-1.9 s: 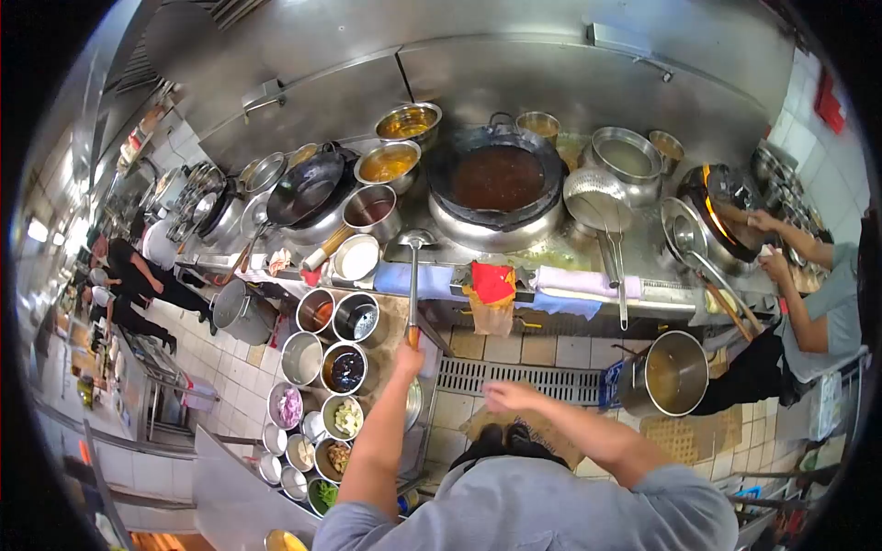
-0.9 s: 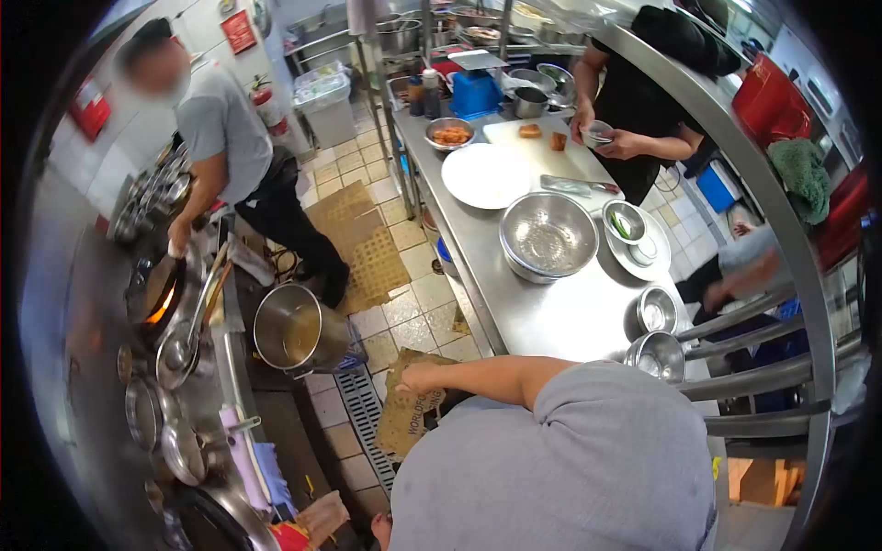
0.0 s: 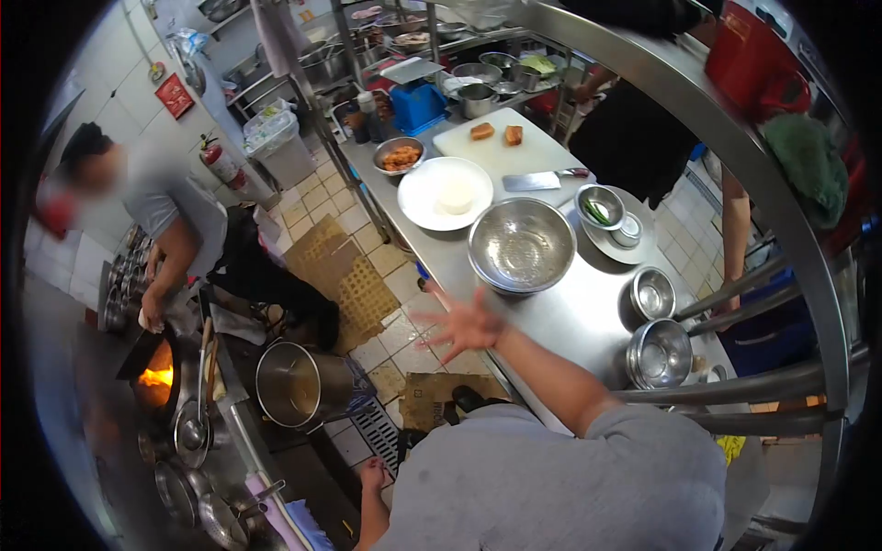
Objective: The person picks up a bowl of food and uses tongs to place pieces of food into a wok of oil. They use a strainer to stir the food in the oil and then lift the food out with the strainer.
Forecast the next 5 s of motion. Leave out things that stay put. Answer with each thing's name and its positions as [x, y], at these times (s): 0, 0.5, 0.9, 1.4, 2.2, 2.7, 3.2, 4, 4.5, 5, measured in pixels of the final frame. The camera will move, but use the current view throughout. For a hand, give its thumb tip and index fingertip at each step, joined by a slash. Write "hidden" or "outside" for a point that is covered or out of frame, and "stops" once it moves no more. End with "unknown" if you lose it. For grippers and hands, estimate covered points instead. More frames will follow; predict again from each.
left hand: [382, 457]/[381, 455] [402, 460]/[401, 461] [398, 462]/[396, 462] [401, 451]/[399, 450] [408, 448]/[410, 446] [402, 453]/[403, 451] [401, 456]/[402, 453] [401, 455]/[401, 451] [407, 454]/[408, 450] [403, 456]/[407, 455]
right hand: [483, 286]/[430, 287] [548, 163]/[482, 132] [494, 157]/[435, 147] [457, 379]/[448, 359] [449, 340]/[451, 338] [458, 338]/[458, 340] [454, 344]/[458, 343] stops

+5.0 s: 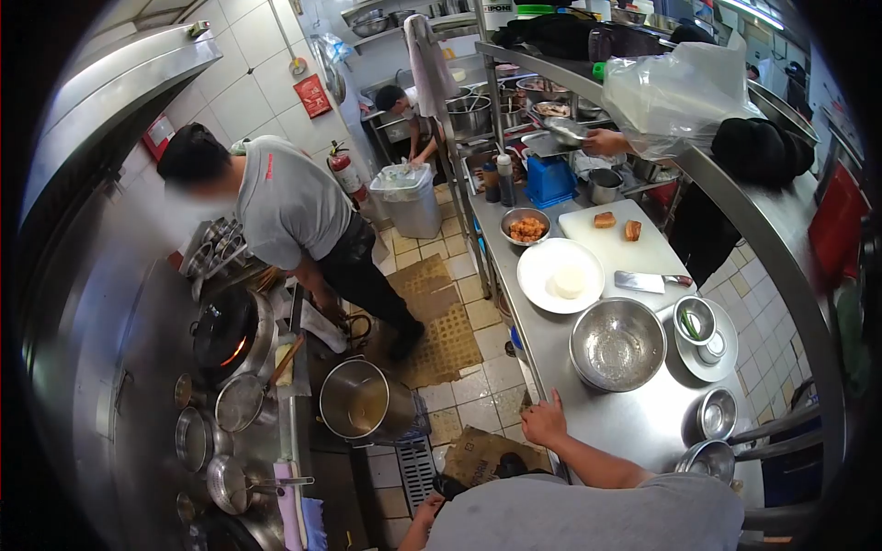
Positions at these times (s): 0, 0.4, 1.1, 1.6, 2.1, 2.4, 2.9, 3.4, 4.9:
left hand: [439, 499]/[443, 499] [441, 500]/[441, 498] [440, 495]/[442, 494] [441, 490]/[440, 491] [443, 496]/[441, 497] [441, 493]/[442, 492] [438, 494]/[443, 493] [442, 493]/[445, 493] outside
right hand: [527, 418]/[530, 417] [527, 418]/[530, 416] [530, 420]/[534, 420] [529, 420]/[533, 420] [527, 420]/[531, 419] [527, 420]/[531, 420] [526, 420]/[528, 417] [523, 421]/[526, 419] [443, 480]/[444, 481]

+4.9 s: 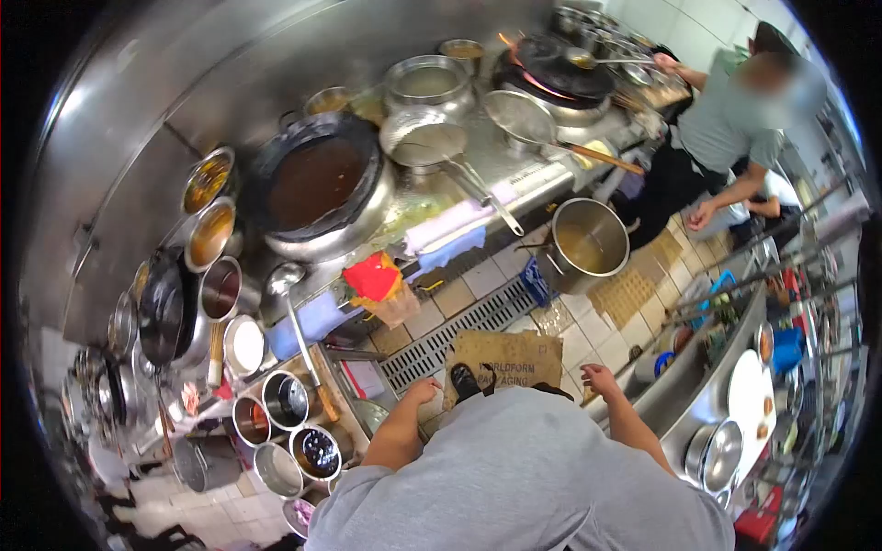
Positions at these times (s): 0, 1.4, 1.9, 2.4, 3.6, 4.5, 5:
left hand: [433, 386]/[439, 385] [598, 376]/[593, 374] [599, 373]/[595, 377] [636, 398]/[627, 401] [609, 405]/[602, 404] [603, 360]/[596, 364] [561, 343]/[559, 341]
right hand: [584, 365]/[579, 365] [591, 419]/[588, 419] [587, 498]/[591, 492] outside outside outside outside

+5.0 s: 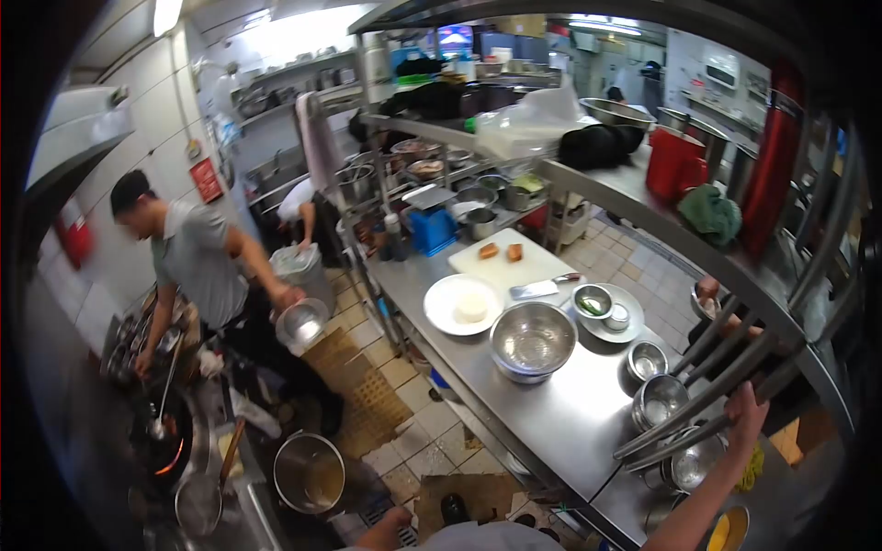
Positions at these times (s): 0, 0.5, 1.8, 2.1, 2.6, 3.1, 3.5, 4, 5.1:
small steel bowl of battered food: hidden hidden [620, 385] [620, 385] [602, 407] outside outside outside outside
long metal tongs: hidden hidden hidden hidden hidden hidden hidden [328, 527] outside
left hand: [414, 515]/[413, 514] [473, 492]/[475, 492] [478, 475]/[479, 478] [526, 444]/[529, 446] [568, 423]/[567, 422] outside outside outside outside
right hand: [750, 378]/[749, 381] [740, 379]/[737, 387] [724, 406]/[726, 406] [714, 419]/[719, 420] [610, 456]/[613, 459] [511, 463]/[519, 465] outside [336, 524]/[333, 521] outside

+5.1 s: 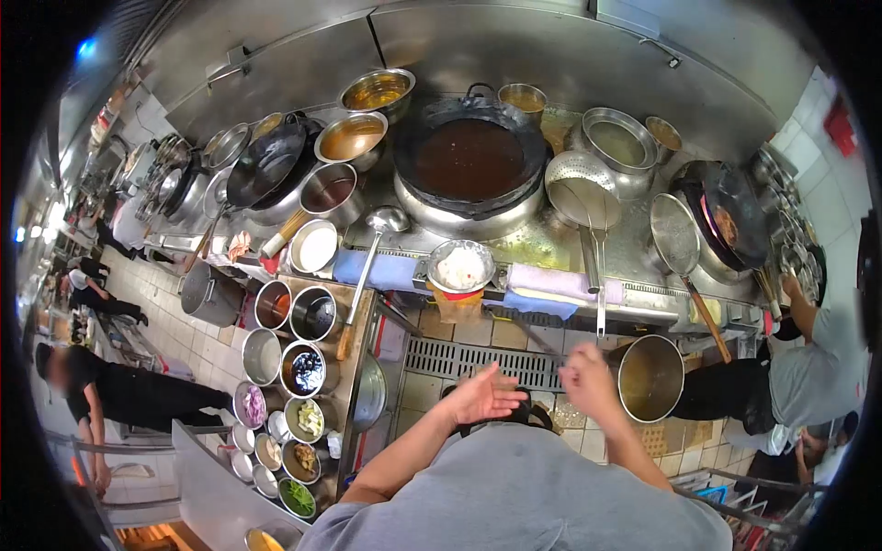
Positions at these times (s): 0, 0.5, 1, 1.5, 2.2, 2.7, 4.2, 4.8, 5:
small steel bowl of battered food: [460, 267] [460, 267] [458, 265] [455, 259] [432, 249] [394, 276] [404, 275] stops
long metal tongs: [535, 339] [401, 354] [523, 260] [503, 244] [500, 155] [444, 146] [487, 155] [428, 262] [462, 193]
battered food piece: hidden hidden hidden hidden [404, 176] [422, 183] [422, 183] [422, 183] hidden
left hand: [491, 359]/[514, 379] [419, 346]/[430, 350] [453, 279]/[451, 278] [450, 283]/[446, 273] [420, 271]/[417, 268] [379, 296]/[380, 297] stops
right hand: [566, 369]/[573, 370] [467, 396]/[476, 388] [575, 285]/[572, 259] [571, 256]/[560, 229] [591, 172]/[579, 143] [506, 153]/[499, 132] [536, 163]/[531, 146] [511, 243]/[488, 217] [566, 198]/[544, 164]

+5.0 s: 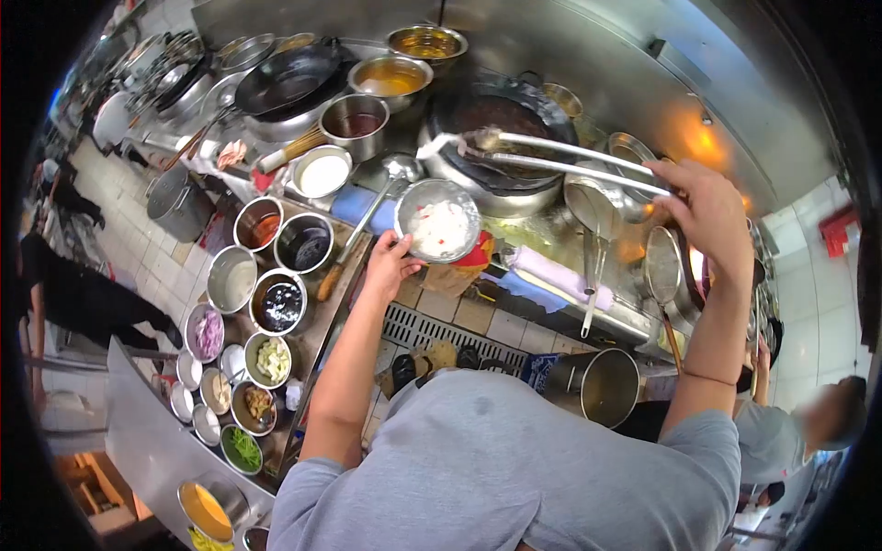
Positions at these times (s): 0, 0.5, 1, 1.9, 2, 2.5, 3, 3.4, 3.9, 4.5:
small steel bowl of battered food: [437, 222] [422, 225] [419, 220] [414, 216] [405, 218] [427, 213] [459, 204] [444, 202] [400, 206] [418, 193]
long metal tongs: [572, 160] [562, 130] [497, 203] [556, 121] [544, 124] [501, 184] [522, 195] [565, 125] [511, 134] [519, 143]
left hand: [409, 233]/[409, 237] [399, 244]/[398, 244] [402, 243]/[401, 245] [397, 235]/[393, 239] [392, 237]/[389, 242] [413, 233]/[410, 239] [443, 227]/[438, 227] [427, 221]/[418, 224] [391, 228]/[387, 234] [407, 217]/[401, 221]
right hand: [662, 200]/[654, 166] [606, 155]/[609, 142] [575, 196]/[559, 179] [606, 152]/[608, 132] [600, 149]/[597, 125] [597, 185]/[580, 159] [608, 200]/[595, 174] [642, 157]/[635, 133] [584, 144]/[578, 124] [622, 168]/[608, 135]

